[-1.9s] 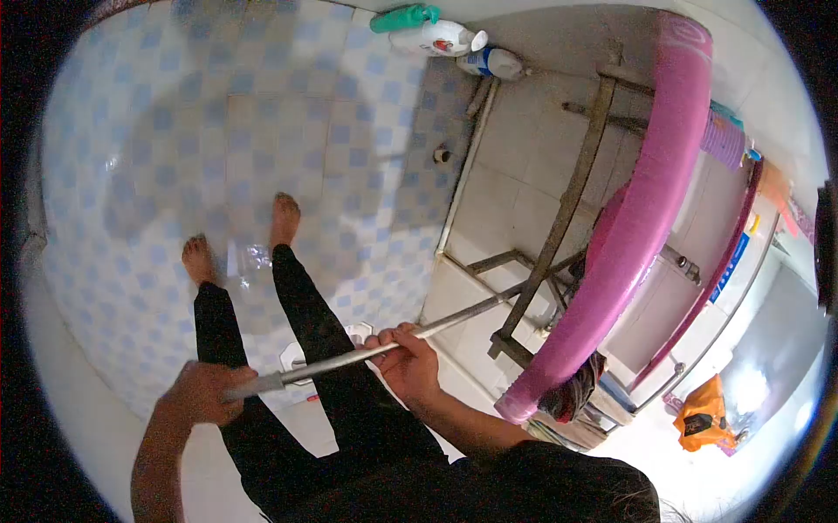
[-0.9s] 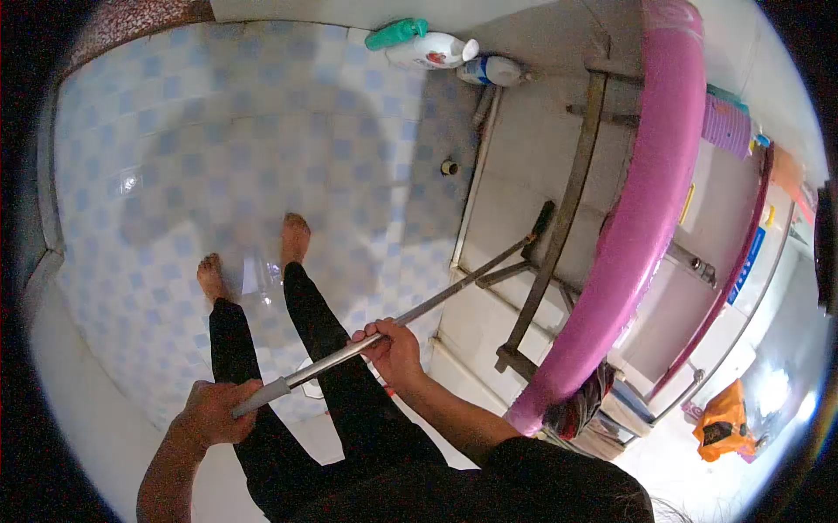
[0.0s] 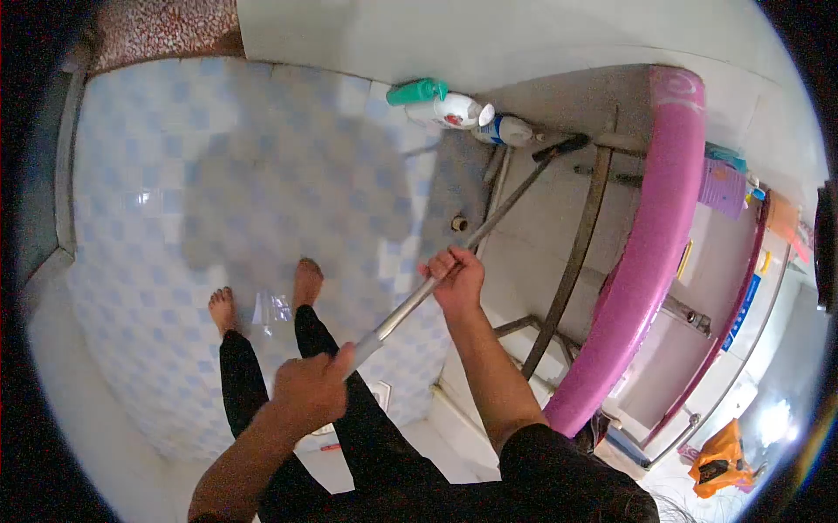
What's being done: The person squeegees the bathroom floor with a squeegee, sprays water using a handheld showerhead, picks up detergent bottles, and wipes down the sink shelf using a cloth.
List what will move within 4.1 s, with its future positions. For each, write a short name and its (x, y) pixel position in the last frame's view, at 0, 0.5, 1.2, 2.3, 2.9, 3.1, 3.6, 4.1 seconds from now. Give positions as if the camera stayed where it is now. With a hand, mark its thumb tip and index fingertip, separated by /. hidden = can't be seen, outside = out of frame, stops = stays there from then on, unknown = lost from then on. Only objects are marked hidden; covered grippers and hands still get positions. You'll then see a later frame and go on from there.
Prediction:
long-handled squeegee: (477, 237) (432, 288) (407, 428) (420, 283) (406, 306) (386, 268) (474, 227) (481, 248)
left hand: (336, 383)/(345, 350) (300, 435)/(300, 407) unknown
right hand: (457, 249)/(459, 262) (397, 301)/(398, 310) (222, 522)/outside unknown

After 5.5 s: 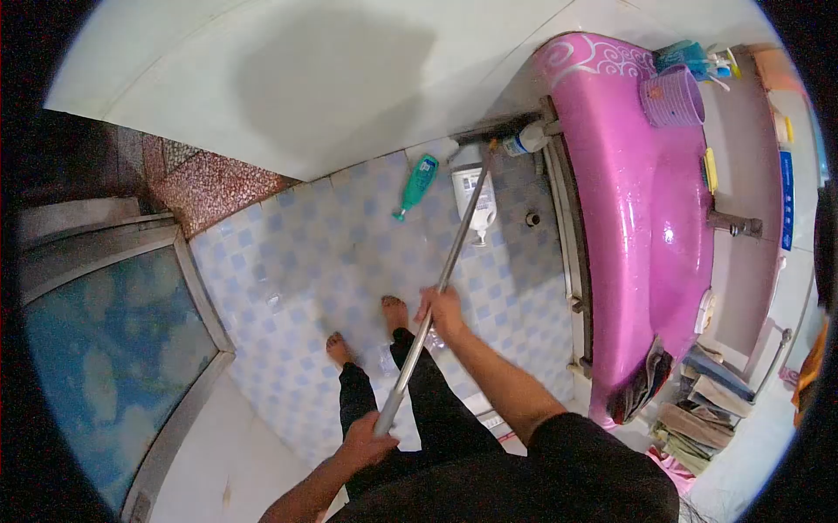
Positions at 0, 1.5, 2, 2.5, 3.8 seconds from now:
long-handled squeegee: (452, 258) (463, 202) (484, 225) (461, 208) (522, 238)
left hand: (397, 441)/(386, 425) (411, 284)/(416, 293) (434, 311)/(444, 324) (416, 306)/(409, 314) (466, 374)/(464, 369)
right hand: (426, 291)/(428, 295) (447, 216)/(450, 218) (465, 236)/(467, 239) (451, 214)/(452, 222) (506, 254)/(509, 255)

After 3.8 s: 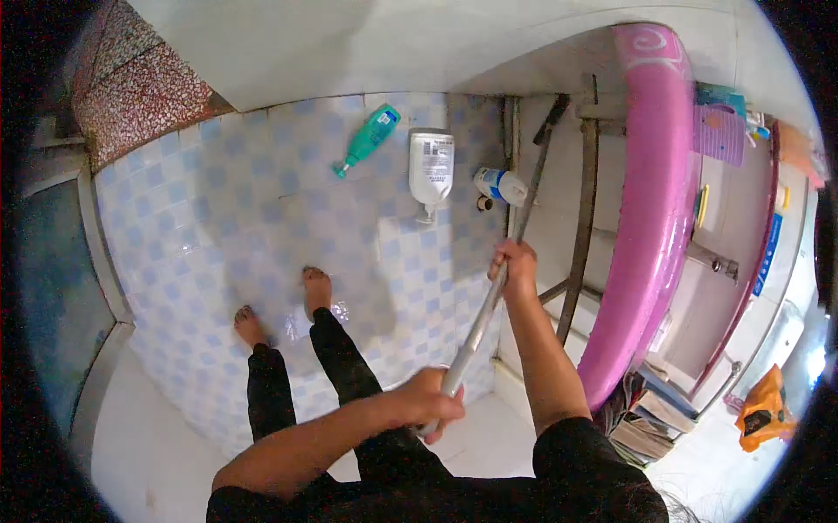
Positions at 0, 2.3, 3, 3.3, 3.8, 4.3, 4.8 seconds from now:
long-handled squeegee: (520, 229) hidden hidden (203, 435) stops
right hand: (499, 245)/(502, 248) (329, 522)/(336, 509) unknown

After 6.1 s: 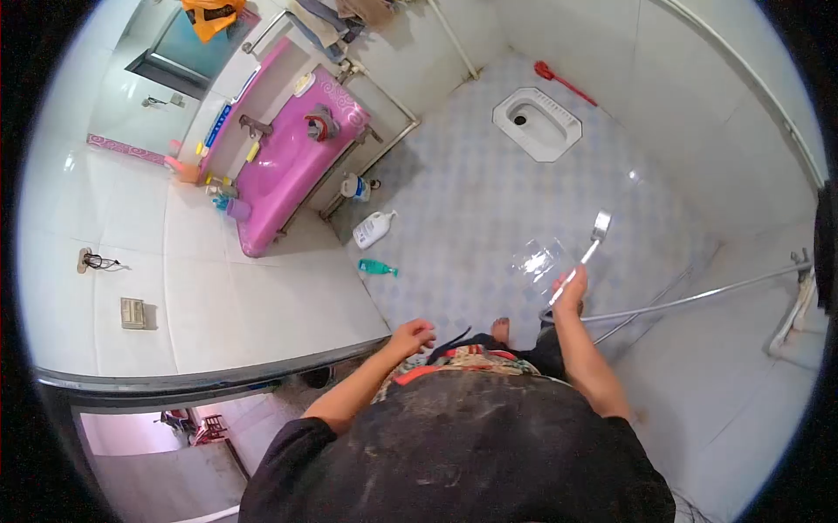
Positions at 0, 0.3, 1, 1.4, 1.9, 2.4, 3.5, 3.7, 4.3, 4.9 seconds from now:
chrome handheld showerhead: (594, 241) (564, 253) (553, 213) (532, 217) (473, 242) (456, 227) (442, 231) (434, 230) (419, 229) (420, 218)
left hand: (432, 334)/(433, 330) (387, 359)/(387, 355) (397, 364)/(400, 358) (368, 351)/(372, 348) (343, 357)/(346, 353) (340, 358)/(344, 356) (342, 360)/(347, 356) (343, 361)/(346, 357) stops
right hand: (583, 265)/(574, 270) (544, 268)/(534, 271) (537, 229)/(527, 233) (514, 235)/(505, 239) (461, 258)/(455, 260) (446, 245)/(441, 252) (433, 250)/(429, 257) (426, 252)/(422, 259) (416, 255)/(420, 262) (411, 245)/(408, 253)

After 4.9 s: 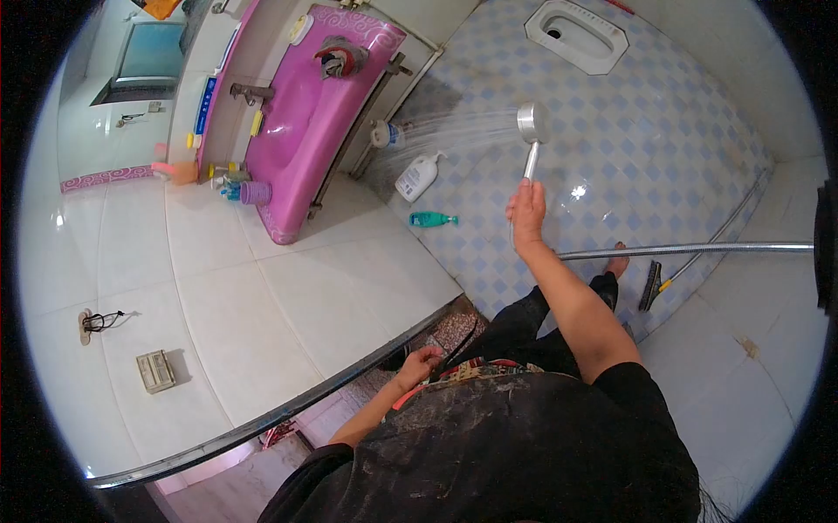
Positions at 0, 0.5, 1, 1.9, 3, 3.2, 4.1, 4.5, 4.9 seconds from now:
chrome handheld showerhead: (532, 141) (519, 145) (510, 164) (478, 197) (621, 142) (647, 129) (706, 100) (750, 103) (769, 94)
left hand: (439, 358)/(441, 352) (435, 361)/(437, 354) (439, 360)/(441, 355) (447, 360)/(449, 355) (447, 354)/(448, 352) (443, 352)/(446, 345) (444, 350)/(446, 346) (448, 343)/(450, 339) (442, 343)/(445, 338)
right hand: (526, 181)/(522, 192) (520, 182)/(515, 193) (518, 203)/(520, 215) (508, 230)/(510, 242) (599, 172)/(590, 176) (619, 154)/(610, 156) (671, 116)/(661, 117) (711, 111)/(699, 110) (734, 105)/(721, 103)

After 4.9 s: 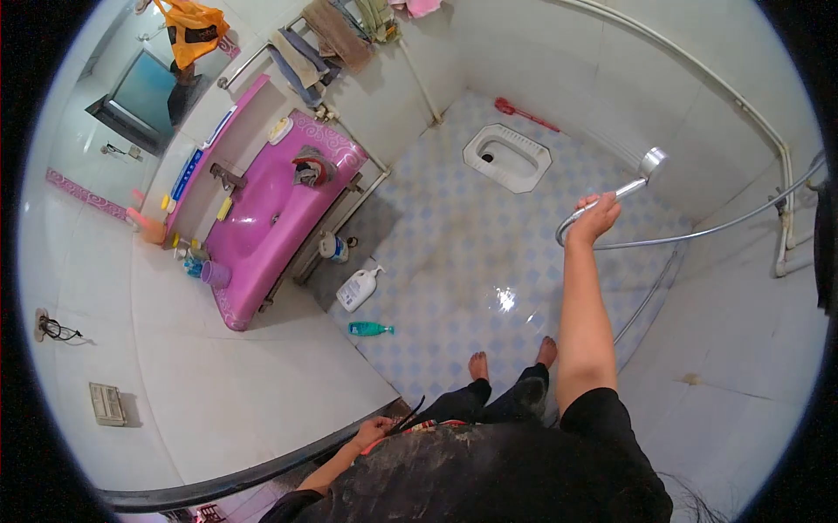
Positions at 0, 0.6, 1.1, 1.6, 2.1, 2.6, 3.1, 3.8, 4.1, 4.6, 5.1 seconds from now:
chrome handheld showerhead: (643, 175) (730, 228) (776, 309) (747, 208) (748, 166) (803, 235) (798, 257) (811, 271) (819, 274) hidden hidden
left hand: (388, 426)/(390, 423) (390, 416)/(391, 412) (395, 403)/(397, 400) (418, 398)/(420, 393) (468, 393)/(467, 389) (532, 319)/(531, 316) (651, 181)/(650, 181) unknown
right hand: (613, 195)/(604, 197) (697, 238)/(687, 239) (745, 313)/(737, 314) (720, 231)/(714, 236) (733, 190)/(727, 196) (784, 250)/(778, 254) (782, 275)/(778, 279) (798, 277)/(795, 276) (807, 283)/(804, 287) unknown

